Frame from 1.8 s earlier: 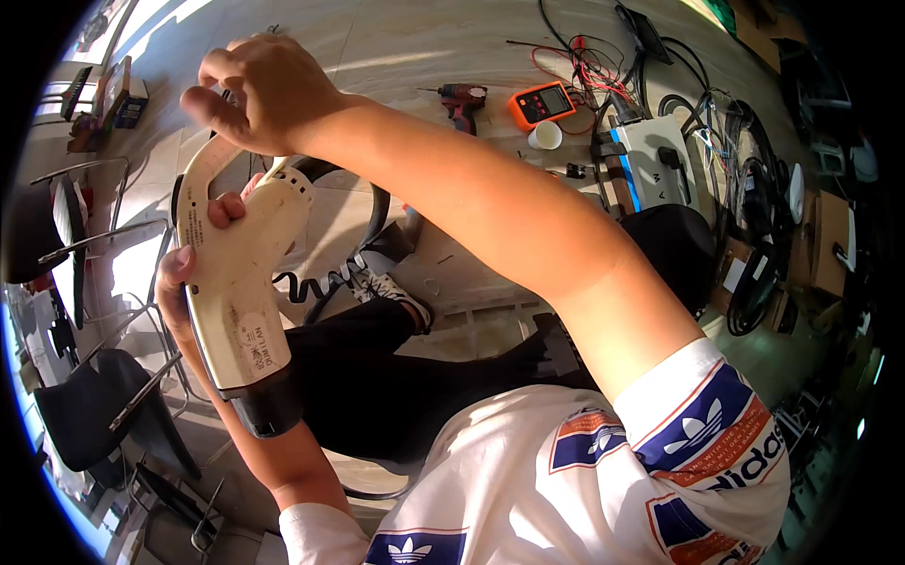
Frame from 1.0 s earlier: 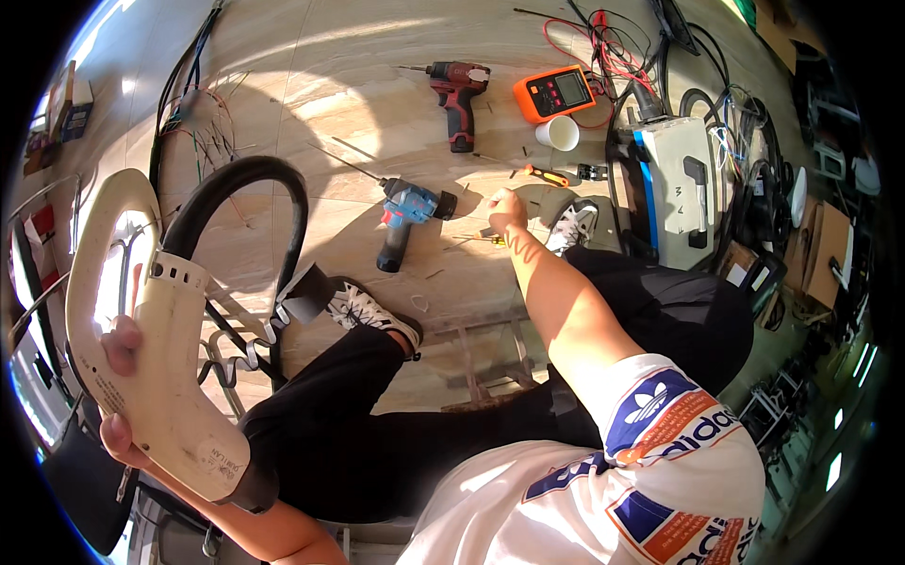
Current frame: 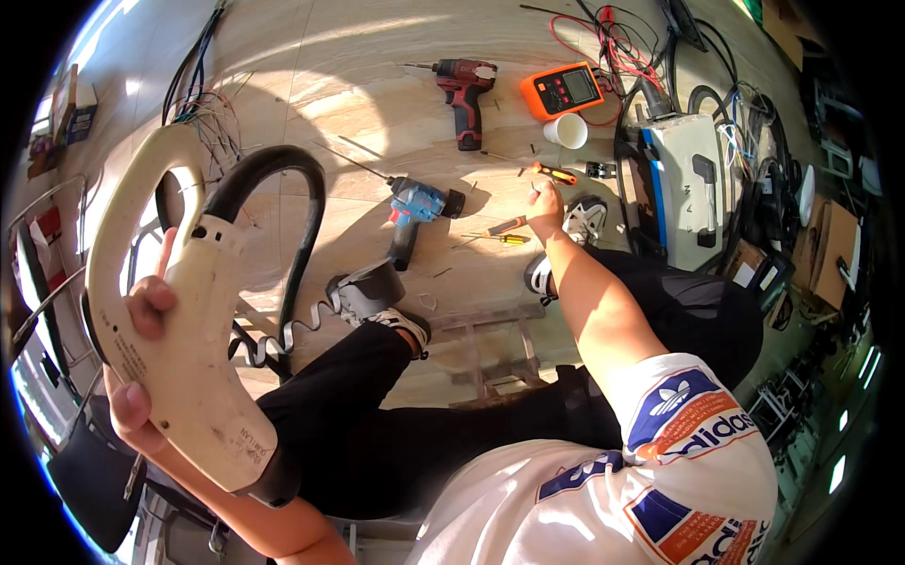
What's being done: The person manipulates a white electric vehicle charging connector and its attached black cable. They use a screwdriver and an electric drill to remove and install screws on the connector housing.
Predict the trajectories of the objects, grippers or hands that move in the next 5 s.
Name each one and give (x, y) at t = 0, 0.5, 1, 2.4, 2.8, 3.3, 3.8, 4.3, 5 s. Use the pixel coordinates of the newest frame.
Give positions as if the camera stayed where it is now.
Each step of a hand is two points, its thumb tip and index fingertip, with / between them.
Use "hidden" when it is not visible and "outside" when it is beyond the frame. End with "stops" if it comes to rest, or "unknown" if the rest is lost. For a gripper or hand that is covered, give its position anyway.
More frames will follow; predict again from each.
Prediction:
white EV charging connector with black cable: (184, 346) (214, 308) (258, 270) (284, 270) (280, 269) (275, 275) (273, 274) (295, 276) (309, 277)
small black screw: hidden (387, 329) (280, 445) hidden (317, 478) (375, 541) (370, 544) (378, 476) (332, 446)
left hand: (127, 396)/(149, 325) (138, 233)/(176, 201) (153, 153)/(177, 179) (179, 139)/(196, 166) (185, 137)/(204, 166) (195, 146)/(217, 172) (190, 147)/(222, 165) (223, 149)/(264, 157) (259, 152)/(288, 162)
right hand: (530, 189)/(534, 188) (388, 352)/(401, 334) (302, 461)/(317, 450) (293, 457)/(317, 442) (323, 488)/(337, 476) (384, 540)/(325, 526) (384, 551)/(328, 525) (384, 489)/(381, 465) (349, 453)/(349, 455)

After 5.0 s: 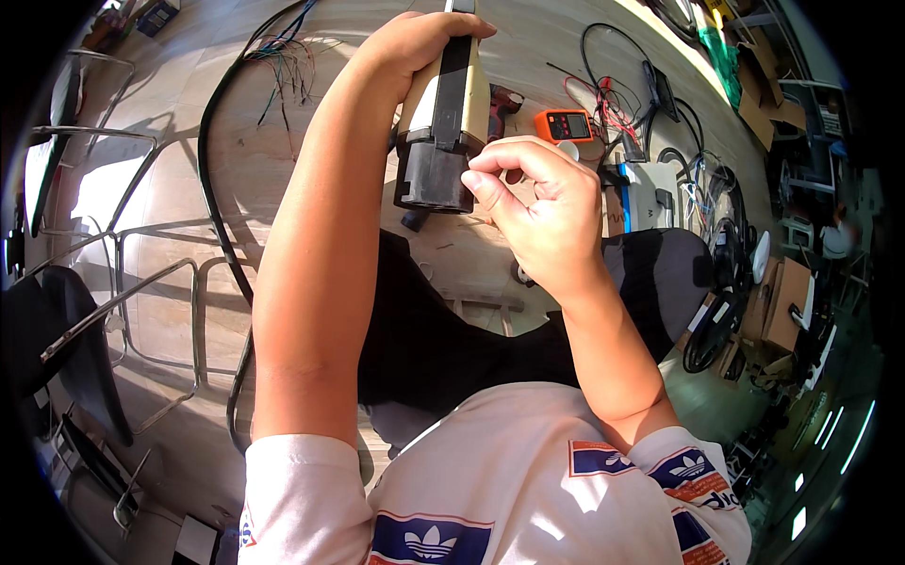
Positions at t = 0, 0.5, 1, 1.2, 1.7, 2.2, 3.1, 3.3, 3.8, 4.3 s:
white EV charging connector with black cable: (444, 110) (438, 105) (436, 102) (424, 102) (425, 99) (453, 118) (502, 171) (516, 191) (511, 162) (473, 96)
left hand: (487, 28)/(477, 45) (480, 30)/(472, 48) (476, 34)/(468, 50) (458, 30)/(462, 47) (458, 32)/(460, 49) (480, 40)/(486, 55) (537, 115)/(532, 154) (568, 140)/(539, 195) (534, 103)/(521, 163) (425, 87)/(416, 85)
right hand: (471, 178)/(480, 168) (443, 180)/(464, 168) (451, 183)/(467, 176) (445, 181)/(464, 174) (431, 180)/(472, 161) (449, 180)/(487, 112) (480, 254)/(459, 203) (472, 274)/(464, 219) (447, 220)/(455, 178) (441, 103)/(454, 80)

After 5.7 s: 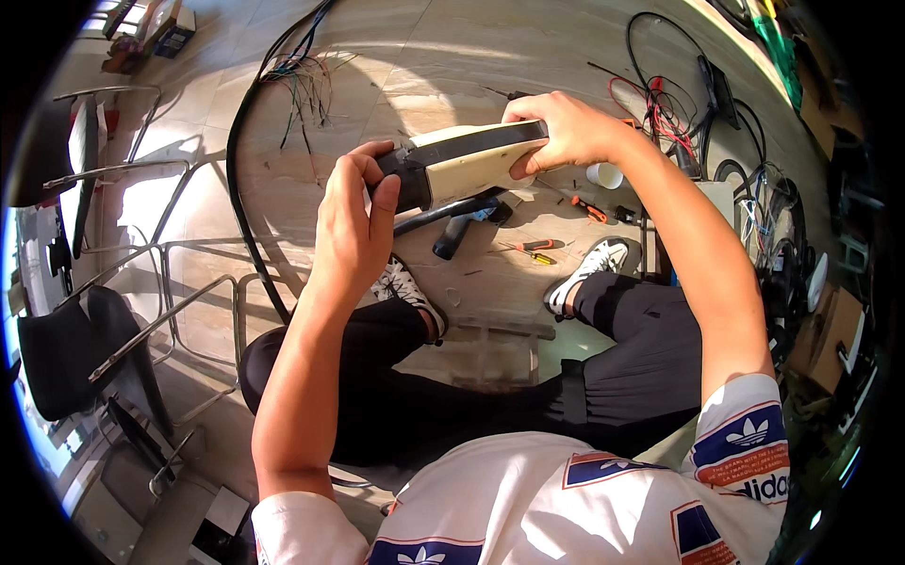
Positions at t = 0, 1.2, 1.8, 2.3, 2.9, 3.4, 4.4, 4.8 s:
white EV charging connector with black cable: (461, 160) (450, 222) (500, 202) (492, 195) (495, 193) (496, 195) (502, 198) (489, 193)
left hand: (378, 170)/(368, 172) (348, 159)/(359, 173) (384, 228)/(368, 219) (409, 211)/(412, 194) (425, 207)/(423, 189) (431, 209)/(430, 194) (446, 212)/(445, 198) (444, 208)/(441, 198)
right hand: (513, 179)/(527, 138) (494, 265)/(489, 190) (538, 247)/(540, 180) (547, 234)/(541, 170) (534, 233)/(543, 170) (542, 233)/(539, 169) (500, 245)/(534, 150) (448, 235)/(493, 149)

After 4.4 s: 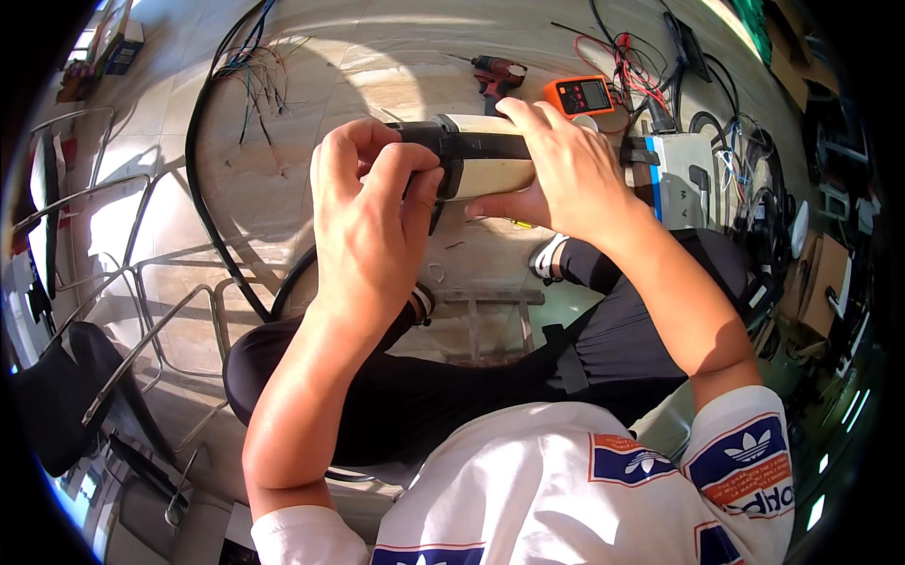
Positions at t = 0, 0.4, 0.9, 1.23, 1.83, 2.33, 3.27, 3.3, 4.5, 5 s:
white EV charging connector with black cable: (484, 155) (468, 152) (456, 155) (455, 156) (457, 158) (450, 158) (420, 122) (417, 112) (450, 176) (530, 177)
left hand: (424, 176)/(422, 159) (421, 172)/(417, 160) (411, 167)/(410, 152) (410, 166)/(409, 154) (420, 166)/(418, 161) (414, 167)/(403, 160) (311, 86)/(310, 97) (299, 81)/(302, 92) (311, 93)/(340, 100) (436, 84)/(440, 93)
right hand: (485, 207)/(511, 104) (427, 203)/(467, 106) (422, 183)/(445, 96) (422, 187)/(441, 98) (435, 194)/(404, 103) (442, 183)/(405, 116) (450, 101)/(475, 50) (477, 106)/(492, 59) (468, 222)/(476, 128) (511, 229)/(543, 144)

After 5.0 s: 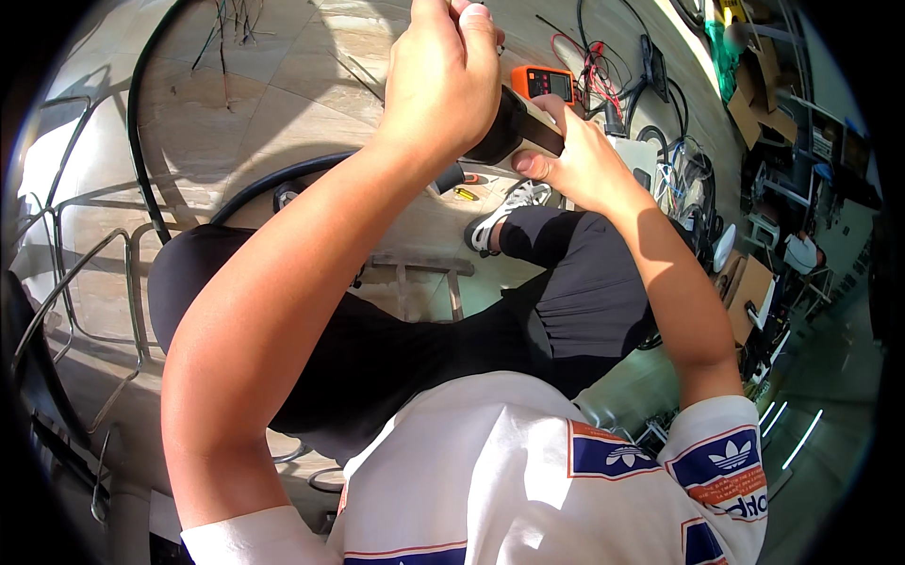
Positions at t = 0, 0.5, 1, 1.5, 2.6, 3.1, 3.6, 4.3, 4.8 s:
white EV charging connector with black cable: (523, 133) (556, 181) (546, 186) (565, 195) (537, 163) (524, 169) (515, 172) (516, 164) (506, 179)
left hand: (483, 15)/(475, 26) (543, 70)/(520, 71) (522, 116)/(505, 107) (519, 148)/(535, 131) (503, 152)/(529, 143) (485, 161)/(515, 148) (484, 149)/(484, 134) (488, 163)/(494, 141) (490, 166)/(480, 143)
right hand: (507, 173)/(532, 109) (507, 212)/(545, 130) (534, 226)/(553, 140) (523, 234)/(550, 138) (499, 220)/(539, 132) (493, 227)/(531, 137) (492, 230)/(525, 138) (482, 222)/(527, 127) (481, 230)/(520, 137)

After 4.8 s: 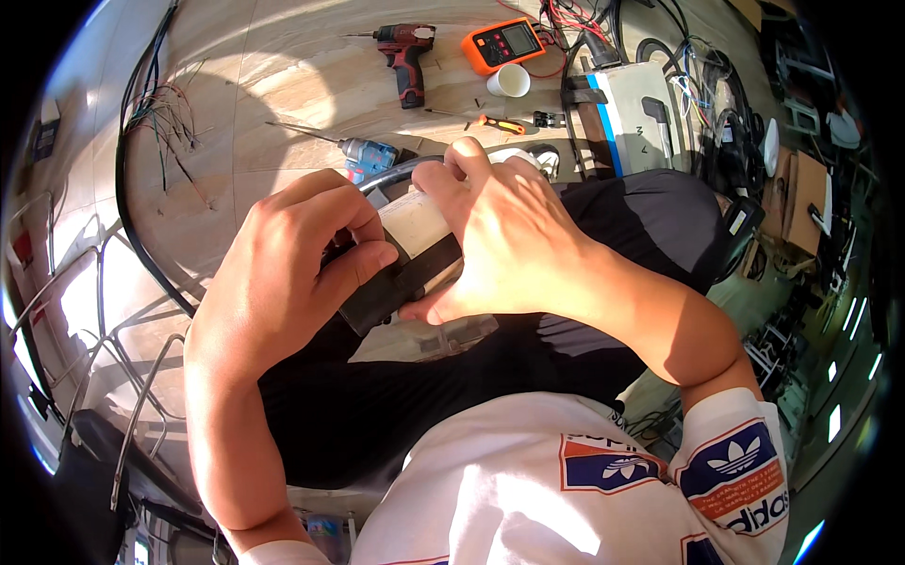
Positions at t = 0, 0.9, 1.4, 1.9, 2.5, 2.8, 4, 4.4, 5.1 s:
white EV charging connector with black cable: (417, 247) (413, 248) (415, 245) (419, 246) (439, 224) (448, 224) (403, 174) (393, 184) (397, 177)
left hand: (377, 258)/(354, 240) (357, 291)/(352, 268) (365, 281)/(353, 258) (368, 280)/(354, 259) (373, 256)/(355, 241) (377, 252)/(359, 243) (367, 140)/(344, 154) (343, 185)/(331, 180) (335, 197)/(317, 153)
right hand: (423, 300)/(431, 172) (421, 300)/(436, 175) (424, 298)/(437, 169) (427, 295)/(436, 169) (459, 278)/(438, 161) (446, 279)/(436, 158) (394, 245)/(429, 122) (384, 236)/(427, 108) (388, 230)/(418, 107)

